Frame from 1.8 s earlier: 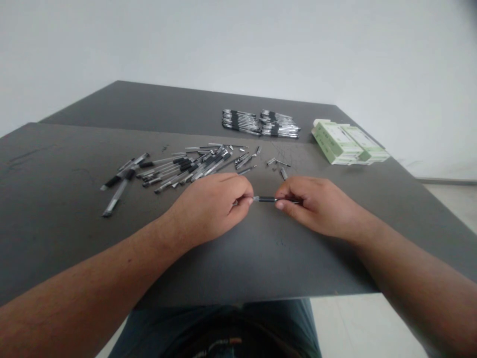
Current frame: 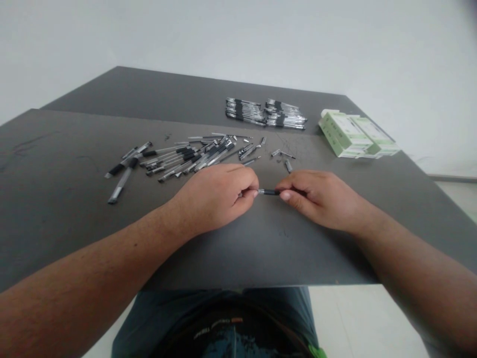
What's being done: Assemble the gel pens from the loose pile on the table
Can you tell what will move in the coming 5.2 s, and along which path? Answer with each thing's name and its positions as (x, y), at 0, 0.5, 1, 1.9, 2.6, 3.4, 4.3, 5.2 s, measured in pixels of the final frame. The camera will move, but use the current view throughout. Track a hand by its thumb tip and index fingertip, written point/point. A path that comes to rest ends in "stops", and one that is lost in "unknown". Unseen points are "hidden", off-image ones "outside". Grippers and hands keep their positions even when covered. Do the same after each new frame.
gel pen with black grip: (280, 193) (283, 195) (288, 203) (285, 197) (284, 200) stops
silver cone pen tip: (257, 192) (258, 193) (267, 206) (264, 199) (262, 202) (266, 203) (267, 203) (263, 201)
left hand: (249, 191)/(250, 195) (252, 194)/(254, 197) (261, 207)/(257, 213) (256, 200)/(254, 204) (255, 201)/(252, 207) (257, 205)/(256, 208) (258, 206)/(255, 209) (255, 201)/(252, 207)
right hand: (281, 195)/(278, 196) (284, 200)/(281, 199) (294, 204)/(291, 207) (287, 202)/(286, 203) (287, 203)/(287, 205) (288, 205)/(287, 207) (288, 205)/(288, 208) (285, 203)/(286, 207)

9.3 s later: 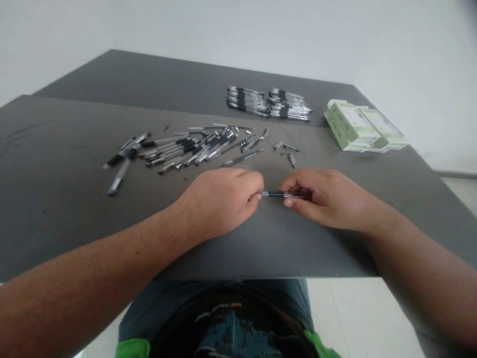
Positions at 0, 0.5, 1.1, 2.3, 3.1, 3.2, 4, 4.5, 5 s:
gel pen with black grip: (285, 194) (284, 194) (285, 194) (286, 186) (289, 181) (289, 180) (285, 186) stops
silver cone pen tip: hidden hidden hidden hidden (252, 170) (255, 171) (261, 182) stops
left hand: (255, 193)/(252, 197) (254, 193)/(252, 196) (254, 193)/(251, 197) (210, 175)/(209, 177) (250, 173)/(246, 173) (252, 174)/(249, 172) (256, 184)/(258, 184) stops
right hand: (286, 196)/(282, 196) (284, 195)/(282, 199) (283, 195)/(282, 200) (287, 189)/(286, 191) (291, 184)/(288, 187) (291, 184)/(289, 187) (287, 190)/(284, 191) stops

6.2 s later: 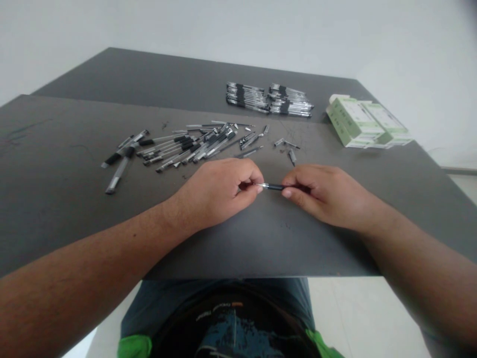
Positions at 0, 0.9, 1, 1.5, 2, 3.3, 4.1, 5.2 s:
silver cone pen tip: hidden hidden hidden hidden hidden hidden (219, 169) (255, 170)
left hand: (255, 187)/(257, 189) (254, 187)/(257, 189) (254, 187)/(257, 189) (254, 188)/(257, 190) (254, 189)/(254, 192) (196, 173)/(202, 173) (220, 170)/(219, 169) (251, 174)/(252, 169)
right hand: (283, 192)/(285, 194) (283, 192)/(282, 192) (283, 192)/(284, 193) (281, 192)/(279, 196) (281, 193)/(279, 197) (284, 192)/(281, 196) (282, 194)/(280, 197) (290, 184)/(284, 186)

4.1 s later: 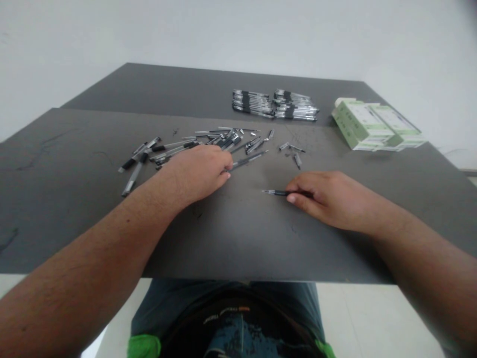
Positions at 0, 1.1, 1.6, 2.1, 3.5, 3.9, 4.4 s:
gel pen with black grip: (288, 194) (291, 183) (288, 188) (290, 188) (290, 191) stops
silver cone pen tip: (226, 172) (261, 173) (268, 184) (270, 184) stops
left hand: (227, 174)/(226, 172) (257, 177)/(258, 172) (259, 185)/(264, 186) (262, 185)/(265, 187) (261, 191)/(265, 190) stops
right hand: (288, 197)/(287, 200) (296, 187)/(290, 189) (289, 191)/(284, 193) (289, 194)/(289, 192) (287, 195)/(289, 196) stops

